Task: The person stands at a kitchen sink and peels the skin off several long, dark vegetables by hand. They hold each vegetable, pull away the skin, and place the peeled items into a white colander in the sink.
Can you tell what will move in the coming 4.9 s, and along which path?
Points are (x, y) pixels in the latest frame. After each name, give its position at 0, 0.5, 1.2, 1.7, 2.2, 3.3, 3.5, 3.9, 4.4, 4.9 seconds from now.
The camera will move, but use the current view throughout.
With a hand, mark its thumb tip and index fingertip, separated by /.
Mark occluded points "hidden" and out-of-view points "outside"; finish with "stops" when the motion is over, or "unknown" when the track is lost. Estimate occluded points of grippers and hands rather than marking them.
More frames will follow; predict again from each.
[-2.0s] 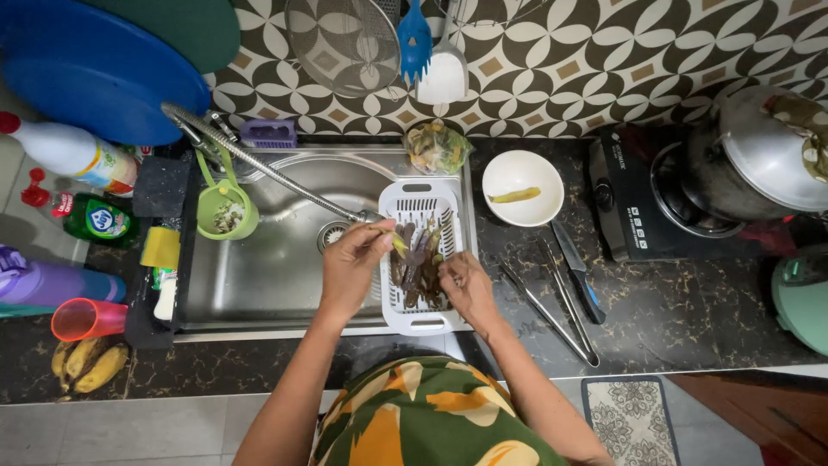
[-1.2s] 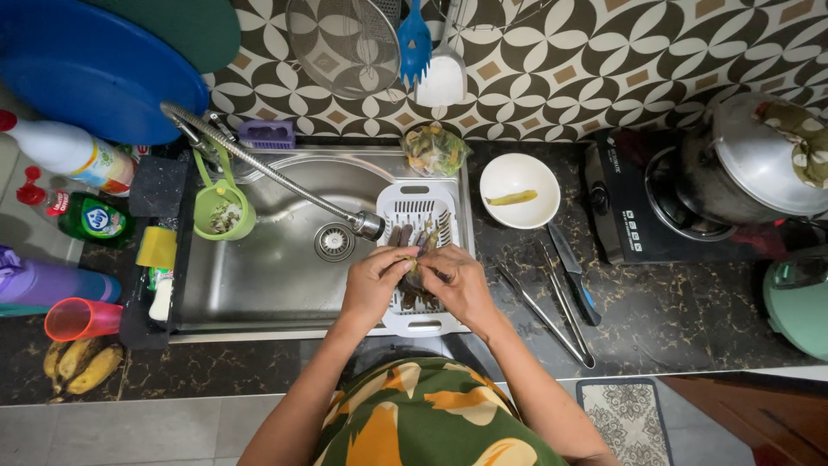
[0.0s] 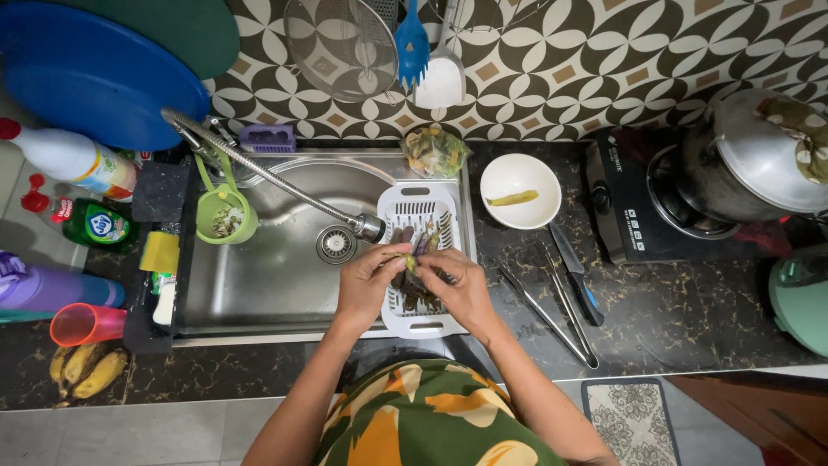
left hand: (403, 258)/(409, 244) (406, 260)/(410, 246) (398, 251)/(402, 238) (384, 236)/(387, 221) (396, 248)/(402, 240) (404, 258)/(411, 250) stops
right hand: (418, 269)/(417, 262) (422, 267)/(419, 269) (415, 274)/(419, 267) (436, 290)/(438, 286) (429, 267)/(425, 262) (418, 269)/(414, 266) (416, 272)/(416, 264) (422, 268)/(417, 263) (424, 267)/(417, 258) (425, 267)/(419, 267)

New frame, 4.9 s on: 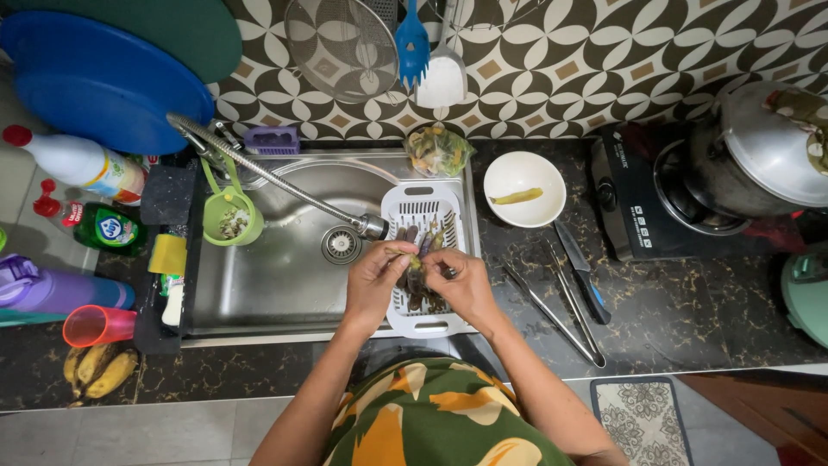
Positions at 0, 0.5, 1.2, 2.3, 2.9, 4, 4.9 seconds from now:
long cooked eggplant: (415, 265) (403, 256) (414, 261) (406, 251) (423, 262) (418, 269) (403, 256)
left hand: (404, 255)/(412, 246) (389, 241)/(395, 230) (400, 246)/(406, 236) (388, 232)/(395, 222) (418, 247)/(426, 237) (416, 259)/(417, 252) (389, 240)/(393, 231)
right hand: (427, 266)/(421, 266) (443, 281)/(434, 279) (427, 276)/(430, 276) (441, 295)/(441, 294) (416, 281)/(420, 256) (418, 272)/(416, 271) (436, 281)/(436, 281)

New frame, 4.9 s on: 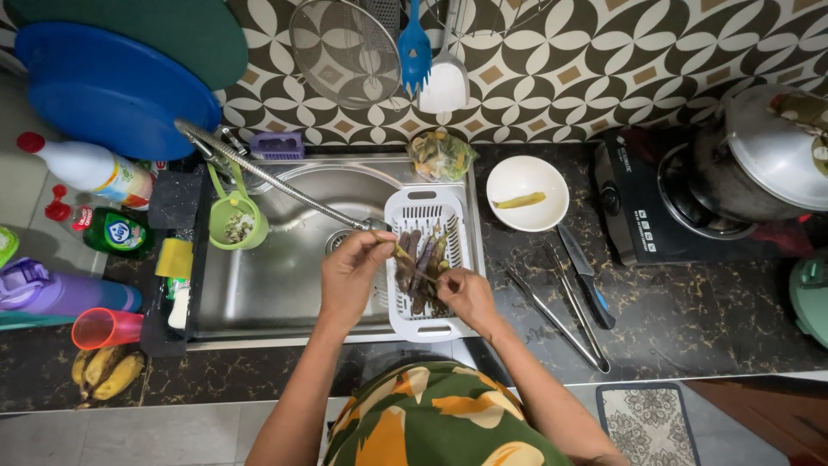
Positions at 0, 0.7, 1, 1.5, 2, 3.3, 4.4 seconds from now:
long cooked eggplant: (404, 260) (416, 270) (418, 276) (419, 276) (417, 276) (443, 273) (433, 273)
left hand: (390, 245)/(393, 236) (411, 253)/(410, 247) (416, 259)/(417, 254) (415, 259)/(414, 254) (411, 257)/(412, 252) (439, 256)/(440, 248) (421, 250)/(422, 239)
right hand: (438, 285)/(438, 285) (422, 271)/(421, 263) (422, 276)/(420, 272) (423, 272)/(423, 272) (419, 272)/(422, 271) (456, 279)/(456, 281) (444, 297)/(453, 258)

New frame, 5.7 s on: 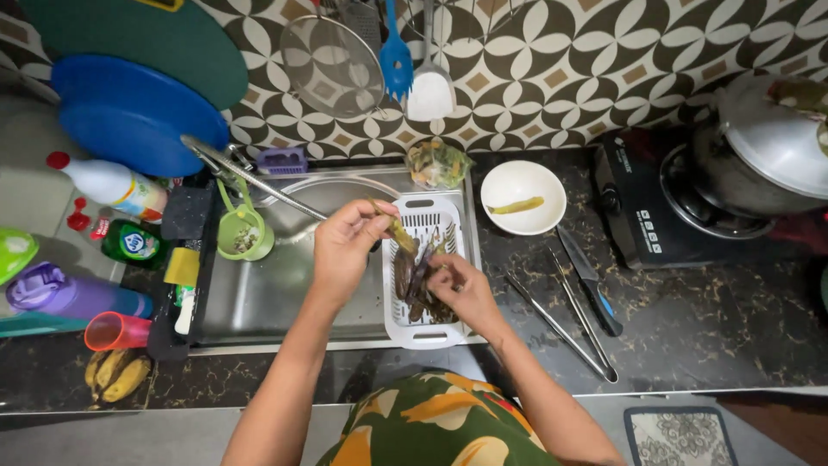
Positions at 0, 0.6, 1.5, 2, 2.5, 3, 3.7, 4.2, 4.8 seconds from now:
long cooked eggplant: (406, 245) (405, 259) (398, 258) (398, 268) (389, 267) (392, 260) (378, 252) (375, 250) (383, 255)
left hand: (388, 216)/(392, 209) (391, 234)/(400, 228) (393, 233)/(385, 230) (401, 233)/(385, 240) (375, 221)/(367, 234) (382, 251)/(386, 240) (378, 241)/(367, 234) (373, 239)/(362, 236) (384, 242)/(369, 231)
right hand: (432, 284)/(428, 263) (419, 285)/(414, 272) (423, 296)/(418, 280) (423, 304)/(415, 283) (417, 296)/(418, 272) (429, 279)/(425, 273) (408, 287)/(414, 272) (412, 285)/(416, 269) (415, 287)/(417, 284)

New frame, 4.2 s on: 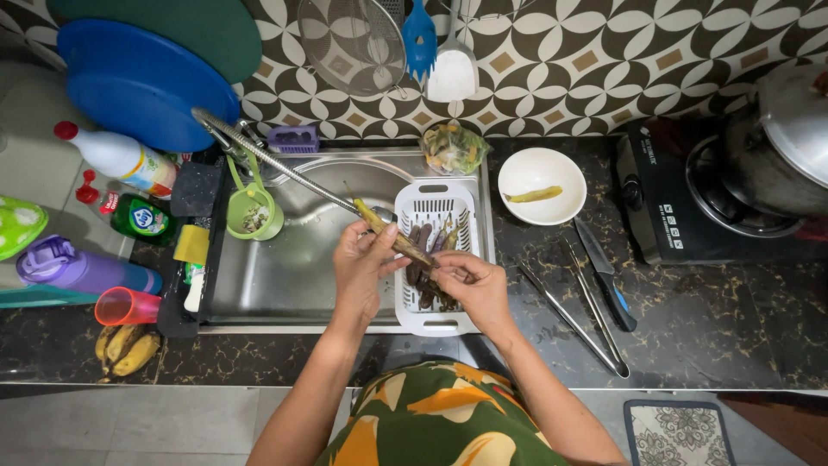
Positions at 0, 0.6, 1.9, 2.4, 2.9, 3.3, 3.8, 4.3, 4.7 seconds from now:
long cooked eggplant: (395, 238) (403, 243) (424, 284) stops
left hand: (393, 226)/(381, 223) (406, 231)/(389, 218) (428, 297)/(423, 271) (422, 292)/(425, 270) (430, 294)/(427, 271) (419, 286)/(421, 269) stops
right hand: (432, 276)/(436, 259) (435, 278)/(437, 275) (428, 300)/(432, 275) (426, 292)/(426, 280) (433, 284)/(432, 280) (440, 277)/(441, 271) (428, 283)/(430, 273) stops

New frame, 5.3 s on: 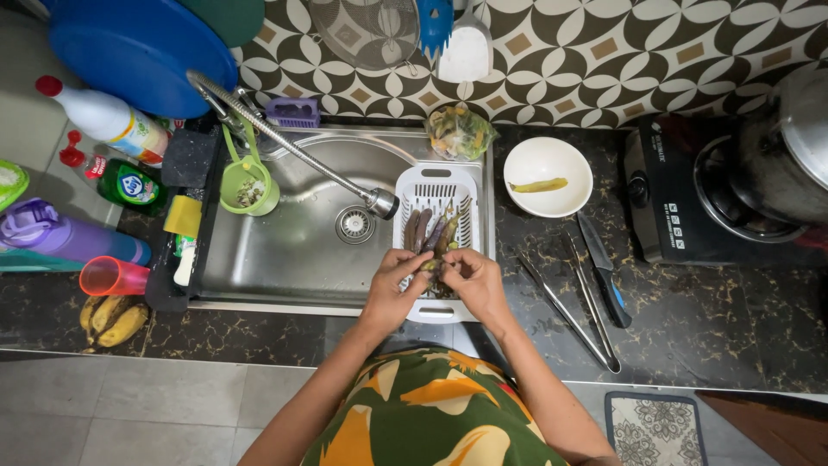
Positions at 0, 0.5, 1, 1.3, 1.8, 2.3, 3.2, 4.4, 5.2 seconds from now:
long cooked eggplant: (428, 265) (406, 251) (414, 251) (427, 258) (439, 258) (438, 260) (435, 260) (432, 269) (419, 269)
left hand: (422, 273)/(427, 251) (401, 259)/(406, 238) (407, 259)/(416, 236) (419, 265)/(431, 241) (438, 267)/(428, 258) (435, 268)/(430, 264) (443, 274)/(434, 255) (431, 285)/(433, 261) (417, 269)/(421, 255)
right hand: (441, 268)/(441, 261) (462, 266)/(460, 260) (449, 273)/(447, 272) (426, 284)/(432, 243) (432, 270)/(443, 259) (429, 274)/(441, 262) (430, 268)/(441, 262) (443, 270)/(437, 270) (434, 273)/(429, 264)

